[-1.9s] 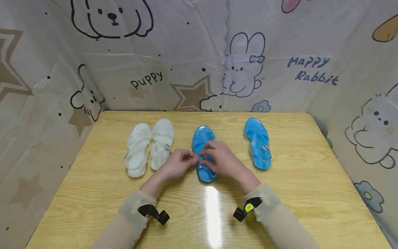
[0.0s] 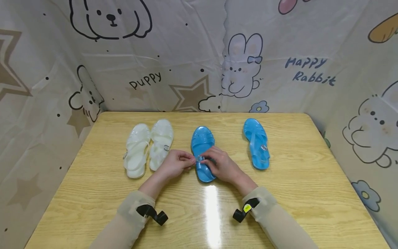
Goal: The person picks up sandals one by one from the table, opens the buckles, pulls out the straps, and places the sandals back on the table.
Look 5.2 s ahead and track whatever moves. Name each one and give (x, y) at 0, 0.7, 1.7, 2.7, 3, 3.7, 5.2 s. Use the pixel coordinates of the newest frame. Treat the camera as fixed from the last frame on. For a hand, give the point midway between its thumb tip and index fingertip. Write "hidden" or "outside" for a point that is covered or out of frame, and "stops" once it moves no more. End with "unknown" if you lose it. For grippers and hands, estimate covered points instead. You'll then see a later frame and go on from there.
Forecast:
left hand: (195, 159) (197, 159) (203, 157) (202, 161) (203, 160) stops

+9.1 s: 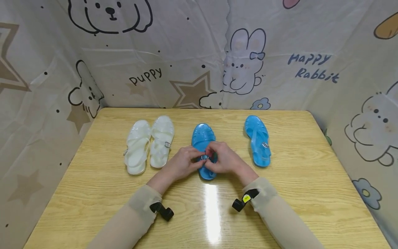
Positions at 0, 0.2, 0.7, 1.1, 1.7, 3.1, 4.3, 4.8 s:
left hand: (206, 157) (206, 157) (206, 156) (205, 156) (202, 156) (203, 157) (201, 154) (206, 149)
right hand: (206, 158) (205, 157) (204, 158) (206, 156) (204, 157) (203, 157) (219, 144) (239, 138)

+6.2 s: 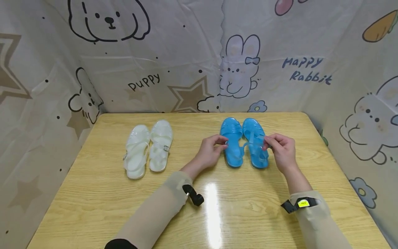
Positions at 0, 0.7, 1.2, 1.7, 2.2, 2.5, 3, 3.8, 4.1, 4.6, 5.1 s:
white jelly sandal: (160, 145) (160, 145) (160, 145) (160, 145) (160, 145) (160, 145) (156, 141) (161, 143) (165, 145) (177, 147) (187, 148)
left hand: (226, 142) (214, 141) (187, 141) (162, 140) (158, 143) (160, 142) (160, 143) (165, 142) (171, 143) (182, 146) (189, 147)
right hand: (263, 139) (266, 130) (238, 134) (208, 142) (181, 149) (171, 151) (168, 152) (180, 152) (186, 153) (197, 157) (205, 160)

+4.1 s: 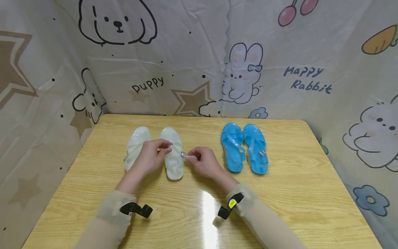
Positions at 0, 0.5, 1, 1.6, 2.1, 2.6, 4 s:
white jelly sandal: (173, 154) (184, 156) (193, 156) (198, 158) stops
left hand: (173, 146) (183, 150) (190, 151) (195, 154) (205, 163) stops
right hand: (187, 157) (198, 161) (206, 164) (209, 165) (209, 163) stops

